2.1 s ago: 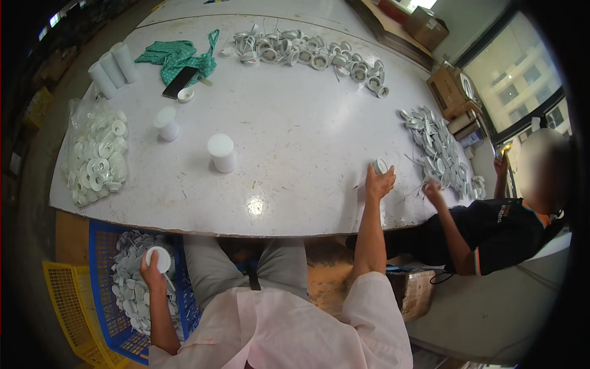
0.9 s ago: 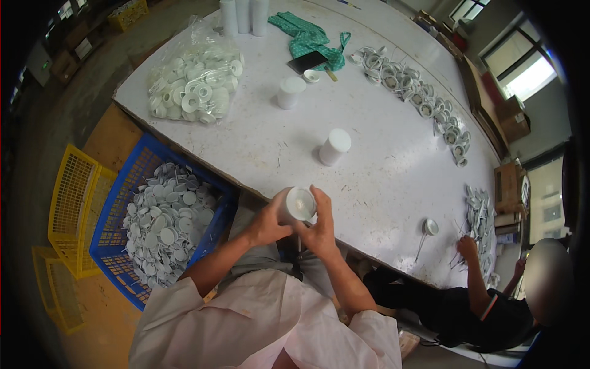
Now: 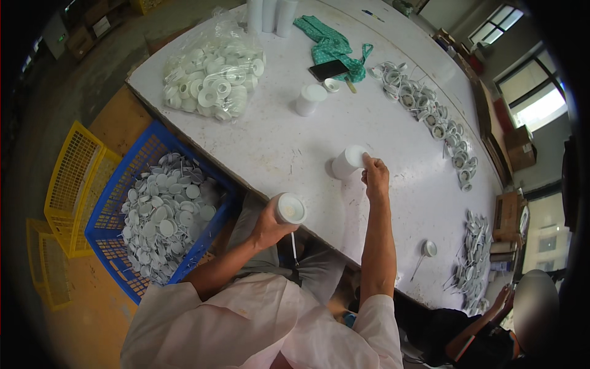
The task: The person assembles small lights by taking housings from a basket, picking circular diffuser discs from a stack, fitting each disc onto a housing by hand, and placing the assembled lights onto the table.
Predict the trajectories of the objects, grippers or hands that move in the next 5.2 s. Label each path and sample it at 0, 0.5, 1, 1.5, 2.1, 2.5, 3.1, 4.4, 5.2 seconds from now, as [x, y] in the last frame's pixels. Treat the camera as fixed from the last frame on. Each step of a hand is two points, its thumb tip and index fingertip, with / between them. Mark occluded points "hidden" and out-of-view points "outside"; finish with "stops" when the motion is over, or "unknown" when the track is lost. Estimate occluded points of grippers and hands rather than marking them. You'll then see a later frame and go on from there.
white light housing with wire: [291, 208] [293, 212] [314, 212] [326, 220] [326, 221] [323, 224] [334, 225] [330, 233] [259, 208]
translucent white diffuser disc: [357, 156] [367, 163] [375, 190] [373, 217] [362, 227] [359, 228] [352, 233] [330, 233] [259, 208]
left hand: [296, 224]/[290, 200] [298, 229]/[293, 203] [315, 228]/[313, 199] [325, 237]/[327, 208] [325, 238]/[329, 213] [323, 241]/[326, 212] [331, 242]/[338, 209] [330, 235]/[336, 219] [264, 209]/[262, 194]
right hand: [364, 154]/[368, 165] [376, 162]/[373, 167] [374, 199]/[376, 197] [376, 220]/[370, 224] [366, 230]/[361, 234] [365, 231]/[360, 231] [359, 234]/[355, 229] [336, 235]/[339, 231] [401, 246]/[411, 245]

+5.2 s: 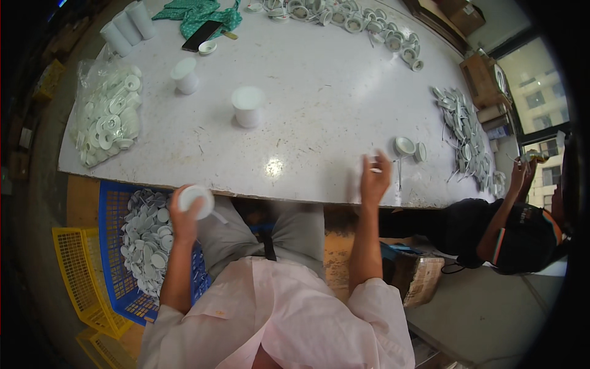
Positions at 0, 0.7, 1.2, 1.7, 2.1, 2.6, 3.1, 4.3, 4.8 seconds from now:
white light housing with wire: [404, 146] [370, 137] [248, 166] [215, 180] [216, 180] [227, 179] [234, 177] [238, 182] [240, 189]
translucent white diffuser disc: hidden hidden [249, 96] [249, 96] [257, 97] [260, 132] [259, 164] [238, 182] [240, 189]
left hand: [199, 199]/[191, 187] [140, 278]/[134, 275] [245, 208]/[222, 173] [235, 192]/[210, 167] [236, 193]/[211, 165] [244, 194]/[221, 162] [246, 191]/[227, 159] [235, 178]/[235, 165] [238, 185]/[236, 171]
right hand: [364, 159]/[377, 152] [358, 144]/[387, 129] [244, 186]/[267, 144] [268, 97]/[279, 98] [271, 95]/[274, 105] [271, 133]/[272, 138] [270, 166]/[272, 175] [246, 181]/[257, 183] [246, 185]/[257, 189]

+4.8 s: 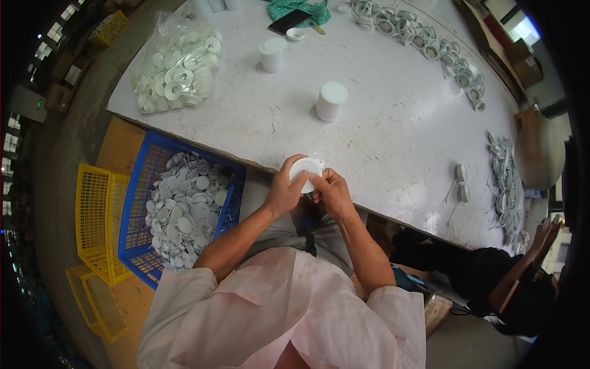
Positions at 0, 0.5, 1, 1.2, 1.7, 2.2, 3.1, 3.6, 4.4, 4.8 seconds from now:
white light housing with wire: [305, 175] [289, 172] [165, 209] hidden hidden hidden hidden hidden hidden hidden
white light housing with wire: [464, 192] [464, 192] [467, 191] [458, 176] [426, 160] [266, 175] [259, 184] [272, 184] [318, 183] [320, 186]
translucent white diffuser disc: [305, 175] [289, 172] [165, 209] hidden hidden hidden hidden hidden hidden hidden
translucent white diffuser disc: hidden hidden hidden hidden hidden [327, 91] [339, 91] [359, 125] [325, 180] [318, 183]
left hand: [305, 172]/[304, 158] [286, 170]/[287, 157] [160, 210]/[161, 206] [159, 231]/[156, 225] [164, 239]/[159, 237] [299, 193]/[281, 159] [292, 198]/[272, 169] [300, 198]/[281, 167] [321, 196]/[319, 165] [318, 183]/[318, 164]
right hand: [311, 173]/[319, 181] [332, 173]/[336, 174] [457, 189]/[474, 196] [447, 177]/[466, 179] [416, 166]/[447, 156] [282, 193]/[296, 152] [352, 90]/[356, 101] [368, 129]/[364, 129] [340, 191]/[338, 181] [331, 200]/[326, 187]

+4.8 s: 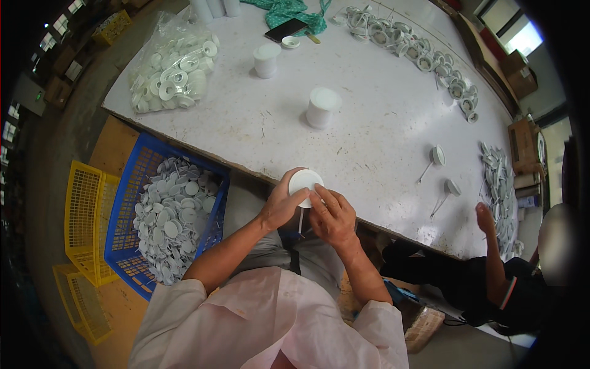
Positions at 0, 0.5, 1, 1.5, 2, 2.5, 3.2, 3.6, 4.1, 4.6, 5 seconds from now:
white light housing with wire: [305, 188] [307, 194] [313, 200] [316, 204] [194, 190] hidden hidden hidden hidden hidden hidden
white light housing with wire: [453, 187] [453, 187] [453, 187] [453, 187] [453, 187] [440, 183] [277, 168] [259, 180] [267, 186] [292, 184] [297, 186]
translucent white diffuser disc: [305, 188] [307, 194] [315, 200] [317, 204] [195, 190] hidden hidden hidden hidden hidden hidden
translucent white diffuser disc: hidden hidden hidden hidden hidden hidden [322, 98] [327, 99] [342, 121] [336, 158] [305, 187]
left hand: [305, 190]/[306, 172] [304, 194]/[306, 177] [312, 201]/[315, 181] [320, 207]/[318, 187] [186, 184]/[191, 179] [148, 233]/[145, 226] [301, 191]/[282, 155] [282, 199]/[263, 170] [284, 203]/[269, 174] [302, 202]/[293, 167] [305, 204]/[300, 170]
right hand: [319, 208]/[313, 193] [319, 212]/[313, 200] [332, 197]/[337, 193] [322, 202]/[328, 209] [438, 198]/[441, 204] [430, 198]/[428, 203] [293, 194]/[296, 195] [345, 100]/[348, 114] [355, 122]/[351, 128] [345, 163]/[341, 164] [320, 204]/[316, 190]

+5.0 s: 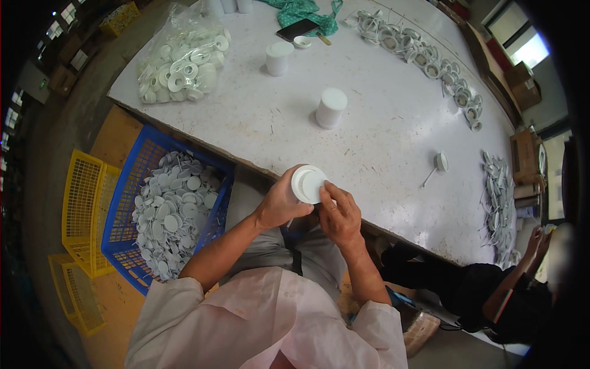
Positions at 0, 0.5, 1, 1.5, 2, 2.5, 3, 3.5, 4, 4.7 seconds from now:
white light housing with wire: [308, 184] [305, 188] [312, 188] [185, 189] hidden hidden hidden hidden hidden hidden
white light housing with wire: hidden hidden [456, 188] [456, 188] [456, 207] [439, 202] [314, 205] [281, 203] [287, 202] [298, 194]
translucent white diffuser disc: [314, 185] [305, 188] [308, 189] [184, 189] hidden hidden hidden hidden hidden hidden
translucent white diffuser disc: hidden hidden hidden hidden hidden hidden hidden [333, 101] [336, 99] [369, 145]
left hand: [312, 203]/[308, 169] [305, 189]/[304, 169] [303, 190]/[304, 172] [186, 186]/[176, 180] [158, 219]/[156, 214] [164, 213]/[160, 208] [312, 232]/[316, 184] [284, 227]/[285, 189] [291, 225]/[289, 191] [304, 217]/[303, 181]
right hand: [326, 204]/[323, 189] [316, 206]/[312, 193] [315, 213]/[313, 196] [450, 191]/[469, 202] [452, 201]/[465, 212] [426, 202]/[451, 203] [311, 222]/[333, 188] [349, 143]/[355, 137] [349, 100]/[353, 112] [366, 149]/[368, 150]

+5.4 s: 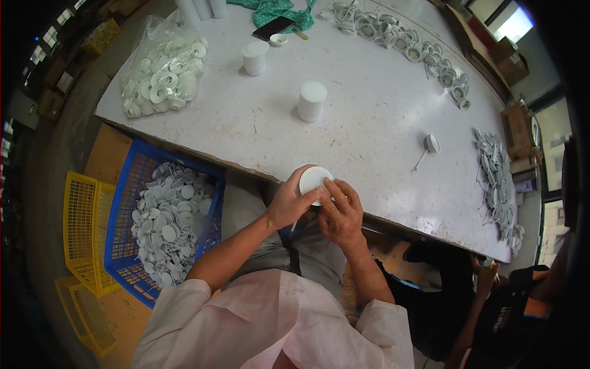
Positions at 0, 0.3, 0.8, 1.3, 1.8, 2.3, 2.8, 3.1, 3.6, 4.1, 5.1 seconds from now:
white light housing with wire: [431, 143] [431, 143] [431, 143] [431, 146] [416, 149] [402, 154] [296, 171] [282, 159] [222, 155] [252, 176] [308, 174]
white light housing with wire: [315, 184] [314, 187] [312, 188] [169, 210] hidden hidden hidden hidden hidden hidden hidden
translucent white diffuser disc: [316, 184] [314, 187] [312, 188] [169, 210] hidden hidden hidden hidden hidden hidden hidden
translucent white diffuser disc: hidden hidden hidden hidden hidden hidden hidden hidden [313, 93] [314, 92] [359, 160]
left hand: [321, 193]/[317, 168] [313, 186]/[314, 168] [307, 186]/[308, 171] [169, 205]/[164, 203] [142, 239]/[142, 237] [182, 215]/[182, 211] [313, 190]/[294, 155] [300, 175]/[281, 147] [248, 164]/[238, 146] [274, 191]/[259, 168] [320, 198]/[310, 162]
right hand: [327, 208]/[321, 190] [323, 206]/[318, 192] [322, 206]/[320, 192] [424, 155]/[429, 160] [415, 168]/[417, 170] [407, 171]/[408, 173] [307, 198]/[307, 200] [309, 204]/[303, 204] [332, 139]/[332, 146] [328, 90]/[331, 102] [364, 171]/[366, 163]

